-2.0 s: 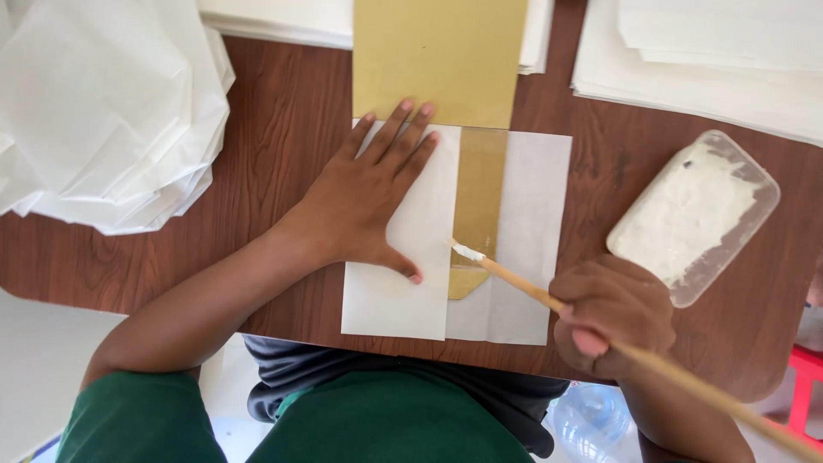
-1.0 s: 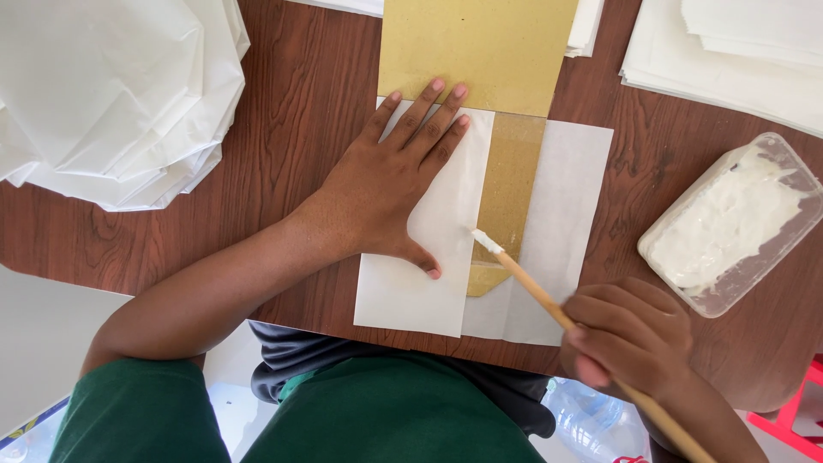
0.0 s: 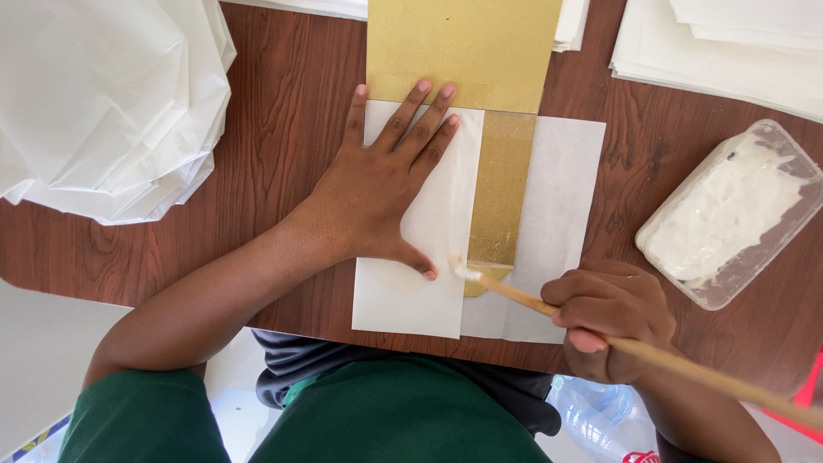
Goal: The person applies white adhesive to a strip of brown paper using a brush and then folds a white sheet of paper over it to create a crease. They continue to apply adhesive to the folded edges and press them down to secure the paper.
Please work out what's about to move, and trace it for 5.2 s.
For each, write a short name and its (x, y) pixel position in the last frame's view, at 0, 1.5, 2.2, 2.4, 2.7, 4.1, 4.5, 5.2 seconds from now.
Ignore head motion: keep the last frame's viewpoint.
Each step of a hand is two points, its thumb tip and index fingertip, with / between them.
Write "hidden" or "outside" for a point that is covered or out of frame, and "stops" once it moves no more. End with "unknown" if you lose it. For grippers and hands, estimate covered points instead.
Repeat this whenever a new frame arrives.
wooden glue brush: (637, 349) (640, 366) (626, 373) (650, 396) (600, 402) outside outside (714, 297)
left hand: (434, 283)/(457, 116) (435, 282)/(456, 117) (435, 283)/(458, 118) (436, 283)/(459, 119) (435, 285)/(457, 117) (441, 215)/(466, 128) (429, 228)/(435, 137) (441, 283)/(438, 135)
right hand: (587, 336)/(571, 317) (557, 346)/(550, 339) (583, 361)/(572, 335) (576, 387)/(563, 359) (565, 398)/(565, 364) outside outside (704, 299)/(664, 284)

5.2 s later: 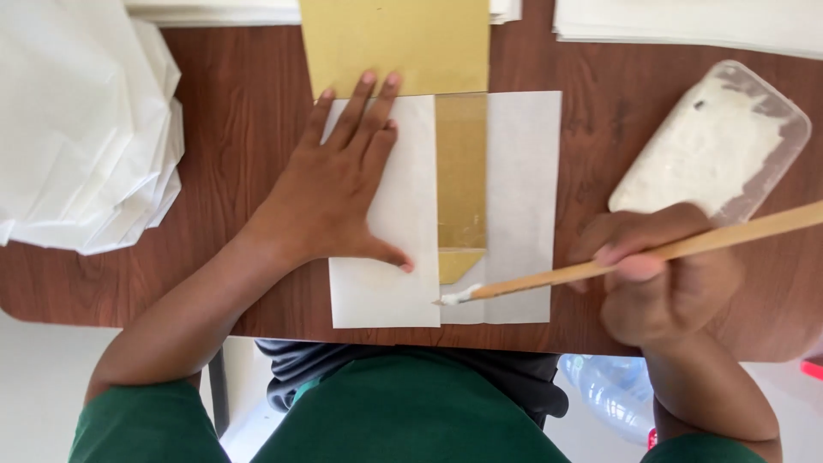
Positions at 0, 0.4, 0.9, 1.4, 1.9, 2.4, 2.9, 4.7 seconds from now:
wooden glue brush: (656, 255) (565, 280) (473, 373) (484, 381) (516, 370) (521, 365) (540, 358) hidden
left hand: (412, 274)/(386, 127) (413, 272)/(382, 136) (414, 276)/(383, 136) (414, 276)/(383, 136) (414, 276)/(383, 138) (412, 278)/(384, 138) (413, 277)/(384, 139) (386, 216)/(383, 152)
right hand: (642, 258)/(610, 248) (529, 290)/(523, 278) (489, 422)/(497, 379) (492, 410)/(495, 374) (498, 382)/(496, 350) (521, 380)/(525, 351) (516, 361)/(518, 342) unknown

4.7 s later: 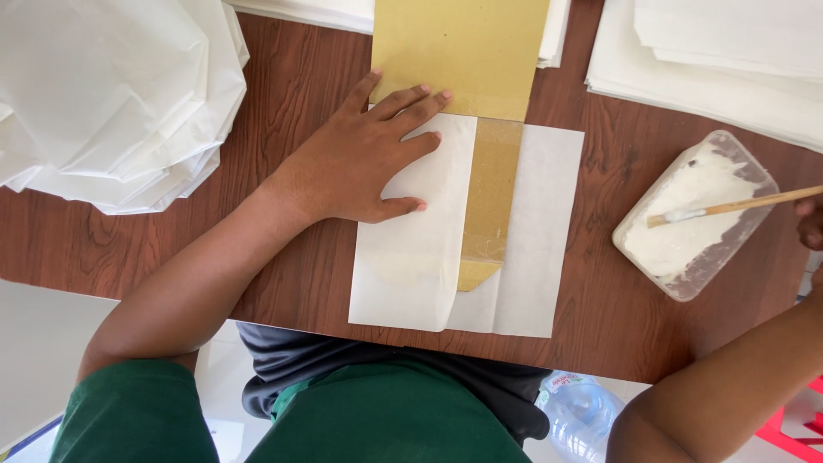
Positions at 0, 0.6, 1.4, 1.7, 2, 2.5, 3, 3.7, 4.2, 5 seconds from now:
white paper sheet: (464, 224) (464, 224) (455, 209) (459, 212) (466, 213) (453, 227) (439, 231) (437, 229) (437, 225) (437, 221)
left hand: (421, 205)/(428, 146) (418, 186)/(421, 139) (424, 184)/(420, 136) (425, 172)/(422, 135) (429, 167)/(422, 135) (429, 170)/(426, 135) (437, 166)/(434, 130) (442, 161)/(431, 128) (441, 160)/(433, 127) (439, 159)/(462, 118)

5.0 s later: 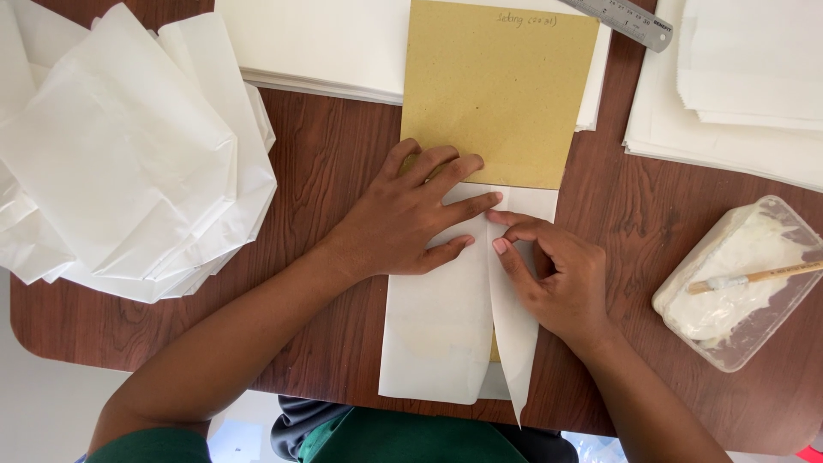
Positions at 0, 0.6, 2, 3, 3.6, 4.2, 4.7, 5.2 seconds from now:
white paper sheet: (467, 295) (466, 294) (467, 293) (467, 293) (467, 293) (467, 293) (471, 280) (469, 278)
left hand: (469, 236)/(494, 198) (466, 238)/(496, 193) (476, 234)/(492, 186) (475, 234)/(493, 185) (477, 233)/(493, 200) (480, 312)/(520, 220) (472, 319)/(512, 201) (474, 321)/(507, 196)
right hand: (501, 234)/(506, 247) (501, 237)/(502, 249) (535, 233)/(546, 265) (534, 234)/(545, 267) (534, 233)/(545, 265) (508, 316)/(512, 284) (510, 391)/(524, 390) (492, 390)/(489, 393)

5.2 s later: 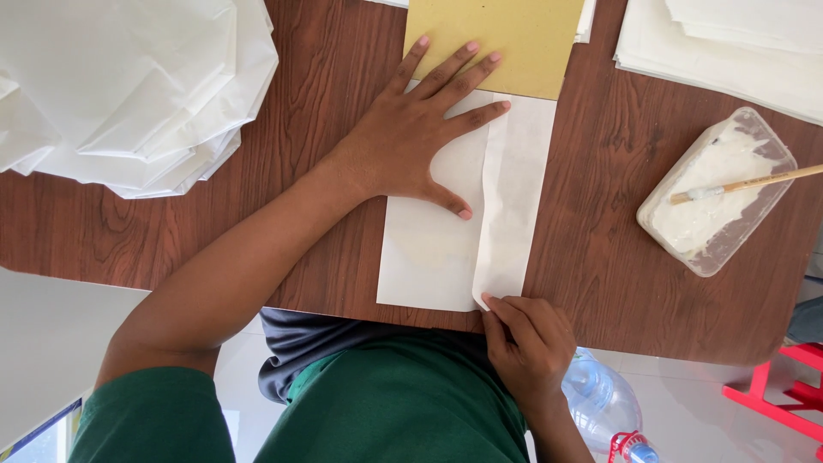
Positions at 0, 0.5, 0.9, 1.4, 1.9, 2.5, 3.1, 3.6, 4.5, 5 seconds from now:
white paper sheet: (465, 201) (465, 200) (465, 201) (463, 205) (463, 205) (463, 205) (463, 205) (463, 205) (445, 203) (446, 206)
left hand: (474, 224)/(508, 100) (476, 227)/(502, 102) (474, 227)/(503, 101) (471, 230)/(503, 95) (466, 229)/(499, 94) (470, 223)/(506, 91) (434, 309)/(461, 279) (406, 281)/(452, 271) (399, 242)/(441, 185) (424, 250)/(420, 239)
right hand: (490, 298)/(488, 299) (485, 303)/(481, 308) (485, 306)/(478, 308) (490, 317)/(493, 315) (478, 232)/(489, 143) (484, 413)/(460, 322) (586, 241)/(580, 228) (580, 240)/(574, 226) (487, 264)/(485, 245) (495, 244)/(495, 242)

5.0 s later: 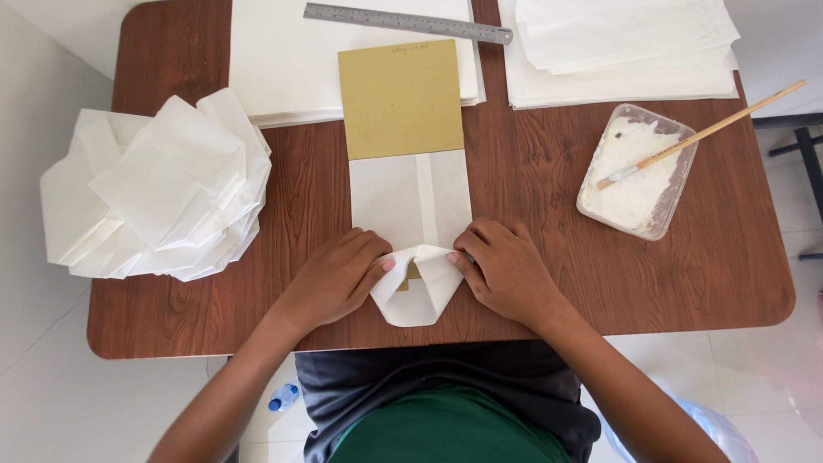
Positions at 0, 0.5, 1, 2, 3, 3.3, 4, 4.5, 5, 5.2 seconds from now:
white paper sheet: (411, 234) (406, 229) (413, 219) (412, 216) (414, 217) (412, 218) (408, 213) stops
left hand: (389, 260)/(392, 259) (410, 236)/(405, 230) (408, 232)/(400, 227) (399, 203)/(397, 212) (387, 227)/(372, 227) (382, 230)/(368, 231) (375, 229)/(378, 229) (374, 234)/(376, 229) (368, 230)/(369, 235) (371, 235)/(366, 238)
right hand: (455, 252)/(459, 254) (419, 236)/(428, 235) (420, 223)/(423, 230) (415, 204)/(417, 201) (431, 231)/(447, 224) (430, 224)/(444, 223) (433, 221)/(425, 224) (429, 219)/(421, 223) (434, 219)/(424, 224) (410, 223)/(423, 226)

